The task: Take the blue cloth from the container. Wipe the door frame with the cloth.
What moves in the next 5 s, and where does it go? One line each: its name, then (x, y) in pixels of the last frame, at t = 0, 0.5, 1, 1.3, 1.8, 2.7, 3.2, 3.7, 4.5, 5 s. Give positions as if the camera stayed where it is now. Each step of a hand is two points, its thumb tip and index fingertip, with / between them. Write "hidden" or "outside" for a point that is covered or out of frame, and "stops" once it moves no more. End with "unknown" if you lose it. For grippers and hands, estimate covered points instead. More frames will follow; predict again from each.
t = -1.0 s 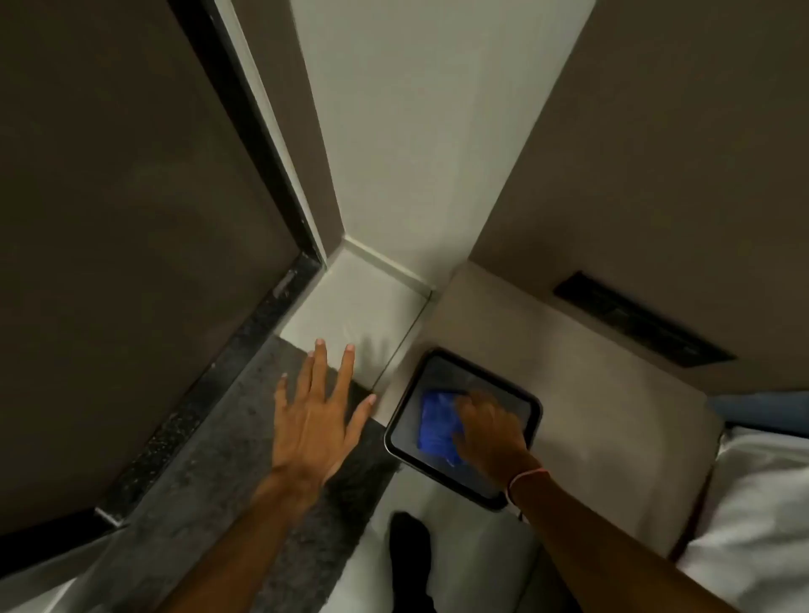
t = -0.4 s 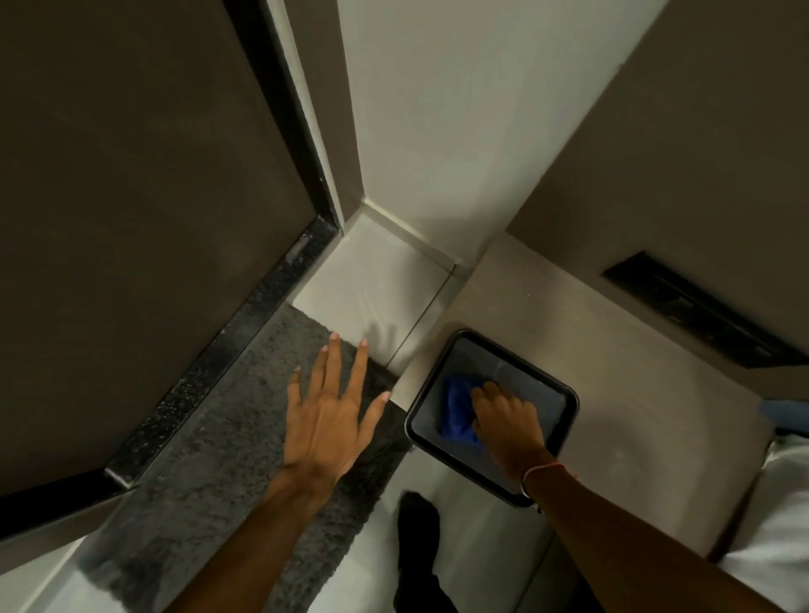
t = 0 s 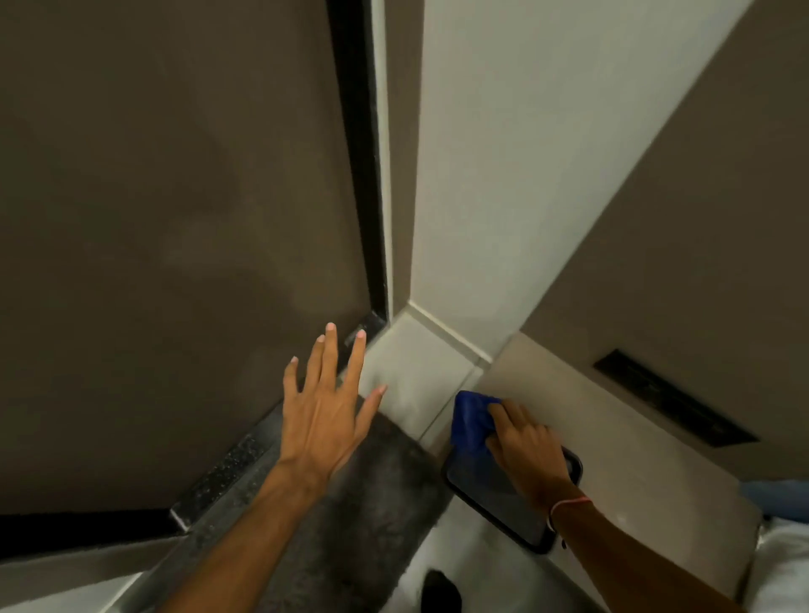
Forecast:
blue cloth: (475, 421) outside hidden hidden hidden hidden hidden hidden hidden hidden
right hand: (494, 429)/(490, 409) outside unknown

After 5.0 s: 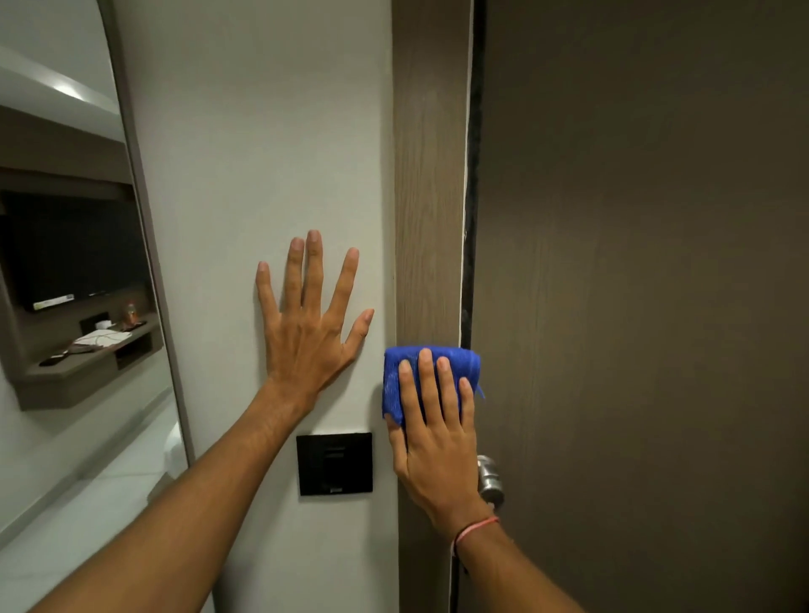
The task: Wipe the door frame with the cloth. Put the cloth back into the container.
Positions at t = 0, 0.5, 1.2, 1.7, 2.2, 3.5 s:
blue cloth: (430, 384) (431, 262) (420, 236) (426, 246) (687, 332) outside
left hand: (366, 307)/(342, 248) (368, 309)/(341, 250) (363, 301)/(342, 246) (393, 250)/(381, 242) (644, 325)/(632, 324) outside
right hand: (396, 416)/(410, 363) (393, 319)/(415, 268) (379, 261)/(401, 206) (427, 246)/(472, 234) (699, 337)/(733, 333) outside

